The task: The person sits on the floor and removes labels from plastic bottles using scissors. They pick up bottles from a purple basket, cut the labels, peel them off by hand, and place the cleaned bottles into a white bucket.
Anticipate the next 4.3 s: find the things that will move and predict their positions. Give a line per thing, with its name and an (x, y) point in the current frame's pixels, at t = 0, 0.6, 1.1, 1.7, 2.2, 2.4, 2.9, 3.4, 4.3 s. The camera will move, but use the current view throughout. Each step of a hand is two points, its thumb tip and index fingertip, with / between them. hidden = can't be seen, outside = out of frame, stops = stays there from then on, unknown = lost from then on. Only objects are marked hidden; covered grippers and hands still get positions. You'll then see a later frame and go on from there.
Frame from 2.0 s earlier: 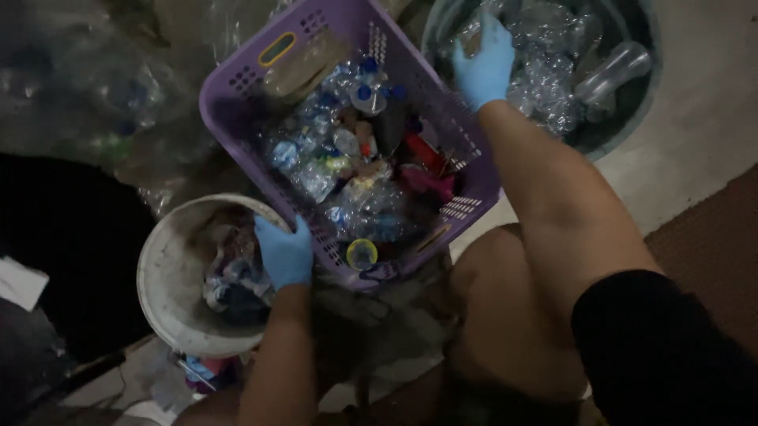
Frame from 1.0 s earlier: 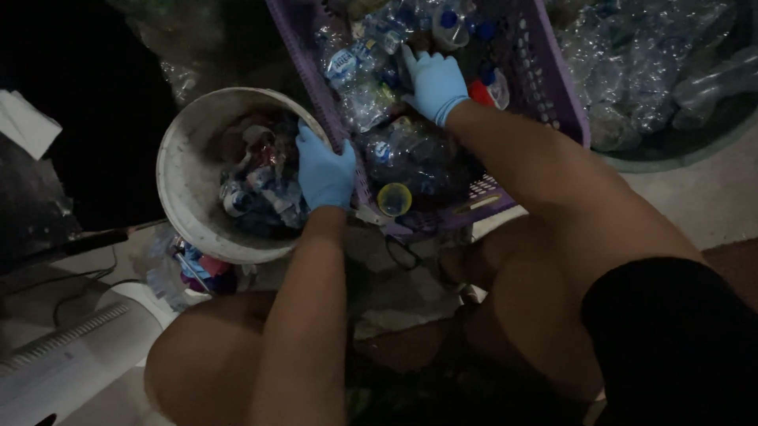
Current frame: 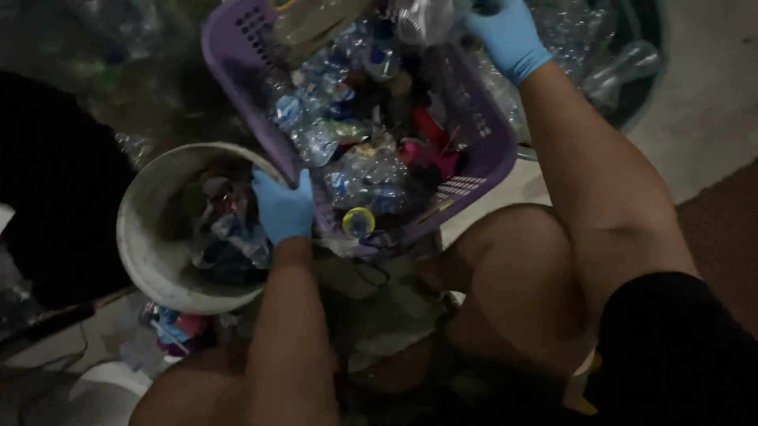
clear plastic cup: (426, 19) (600, 49) (598, 28) stops
right hand: (465, 19)/(463, 4) (597, 46)/(614, 51) (602, 43)/(626, 39) (383, 118)/(377, 99) (361, 153)/(354, 123) (362, 158)/(350, 105) (366, 174)/(355, 137) (365, 166)/(367, 145) (385, 166)/(394, 142)

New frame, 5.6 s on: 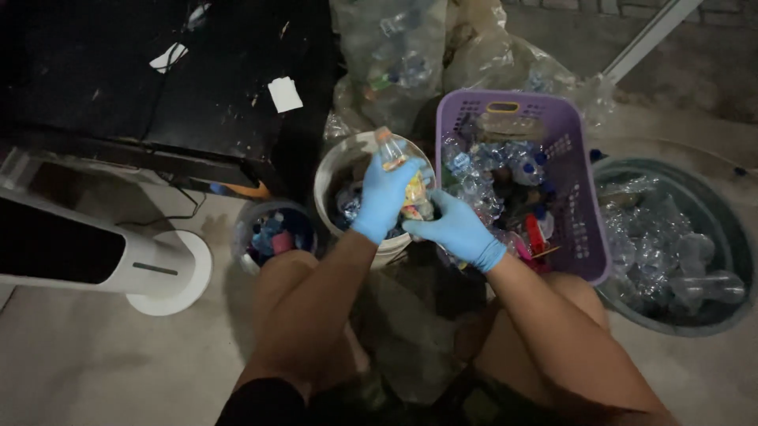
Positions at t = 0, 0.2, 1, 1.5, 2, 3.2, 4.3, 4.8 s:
plastic bottle with yellow label and orange neck ring: (405, 175) (406, 164) (453, 137) (406, 139) (411, 135) (403, 103) (433, 124) (415, 110)
scissors with dark handles: (455, 268) (455, 268) (455, 268) (455, 268) (448, 255) (455, 227) stops
left hand: (440, 157)/(417, 146) (426, 143)/(410, 128) (453, 138)/(456, 139) (419, 136)/(423, 137) (425, 133)/(425, 136) (419, 116)/(412, 106) (447, 158)/(437, 120) (440, 142)/(429, 116)
right hand: (404, 227)/(415, 203) (397, 212)/(411, 197) (463, 200)/(484, 167) (461, 238)/(468, 226) (455, 271)/(464, 268) (457, 244)/(443, 239) (448, 237)/(443, 241) (447, 242)/(441, 237)

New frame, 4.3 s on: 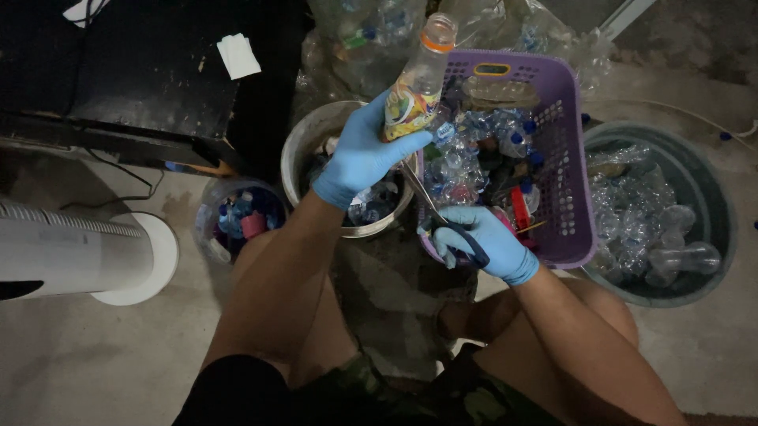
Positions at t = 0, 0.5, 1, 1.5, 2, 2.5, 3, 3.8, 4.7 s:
plastic bottle with yellow label and orange neck ring: (415, 101) (393, 83) (377, 81) (372, 81) (378, 87) (385, 95) (426, 114) (433, 131) (435, 143)
scissors with dark handles: (441, 218) (438, 219) (438, 218) (457, 213) (453, 236) (432, 233) (439, 242) stops
left hand: (431, 142)/(419, 95) (422, 123)/(409, 90) (408, 99)/(398, 78) (379, 94)/(391, 81) (378, 90)/(398, 90) (381, 96)/(397, 111) (456, 127)/(441, 127) (459, 137)/(434, 132) (467, 153)/(441, 143)
right hand: (432, 233)/(426, 237) (430, 237)/(424, 231) (430, 234)/(426, 221) (448, 234)/(441, 206) (460, 248)/(467, 245) (442, 246)/(447, 249) (441, 201)/(448, 189) (450, 190)/(447, 192) (436, 205)/(442, 206)

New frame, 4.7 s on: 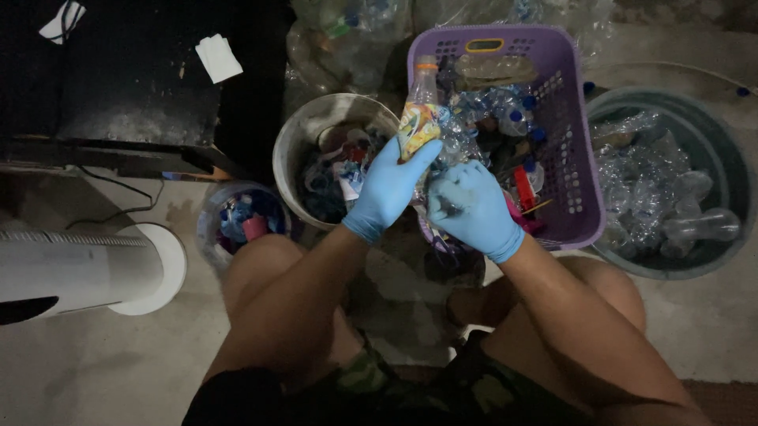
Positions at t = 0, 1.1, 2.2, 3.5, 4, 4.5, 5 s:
plastic bottle with yellow label and orange neck ring: (423, 130) (395, 107) (357, 82) (368, 87) (392, 95) (427, 135) (364, 80)
scissors with dark handles: (437, 239) (433, 224) (442, 217) (448, 214) (444, 219) (444, 225) (447, 215)
left hand: (455, 139)/(430, 129) (424, 103)/(402, 111) (366, 84)/(374, 88) (382, 91)/(381, 89) (423, 123)/(407, 101) (429, 129)/(411, 106) (394, 109)/(385, 93)
right hand: (430, 194)/(436, 195) (438, 236)/(450, 229) (457, 237)/(436, 235) (450, 230)/(441, 240) (446, 233)/(448, 250) (440, 243)/(452, 259) (435, 237)/(441, 231)

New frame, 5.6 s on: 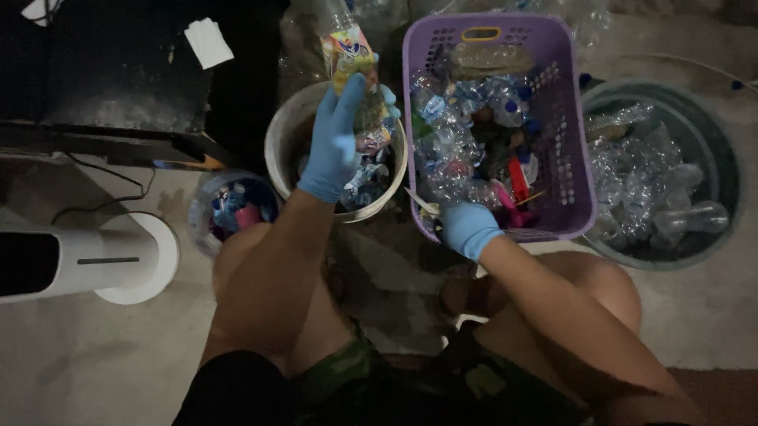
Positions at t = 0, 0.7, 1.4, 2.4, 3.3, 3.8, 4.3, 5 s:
plastic bottle with yellow label and orange neck ring: (354, 71) (383, 86) (406, 117) (484, 104) (486, 106) stops
left hand: (356, 84)/(376, 74) (393, 92)/(401, 90) (435, 120)/(407, 117) (452, 177)/(456, 168) (446, 167)/(448, 165) (457, 167)/(455, 153) (449, 161)/(446, 159) (452, 158)/(444, 153)
right hand: (450, 227)/(448, 220) (431, 175)/(434, 165) (425, 179)/(431, 183) (452, 140)/(455, 143) (458, 138)/(467, 139) (462, 136)/(468, 140) (465, 142)/(468, 137) (475, 138)/(467, 131)

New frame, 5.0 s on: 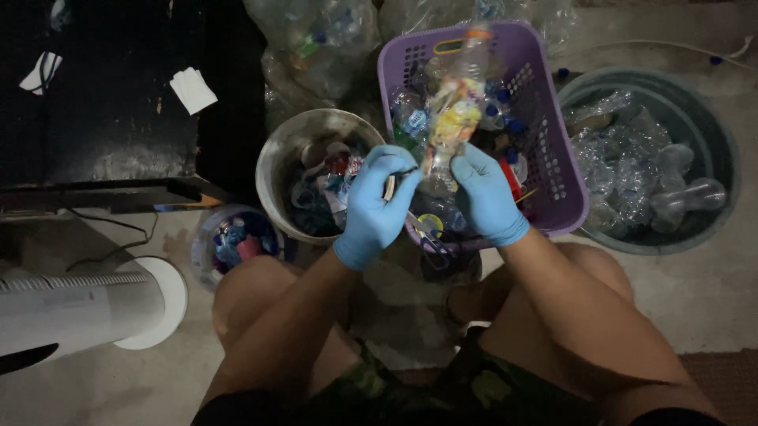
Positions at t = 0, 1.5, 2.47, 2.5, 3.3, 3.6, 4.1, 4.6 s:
plastic bottle with yellow label and orange neck ring: (455, 116) (445, 126) (444, 126) (444, 126) (414, 151) (407, 141) (416, 126) (428, 134)
left hand: (425, 171)/(417, 168) (440, 194)/(413, 156) (422, 181)/(421, 181) (420, 180)/(420, 180) (419, 182)/(411, 170) (406, 165)/(401, 162) (433, 178)/(416, 169) (405, 173)/(394, 154)
right hand: (445, 150)/(438, 143) (455, 144)/(443, 132) (427, 156)/(436, 132) (427, 157)/(435, 135) (435, 158)/(425, 144) (421, 163)/(416, 145) (420, 166)/(422, 136) (437, 160)/(434, 135)

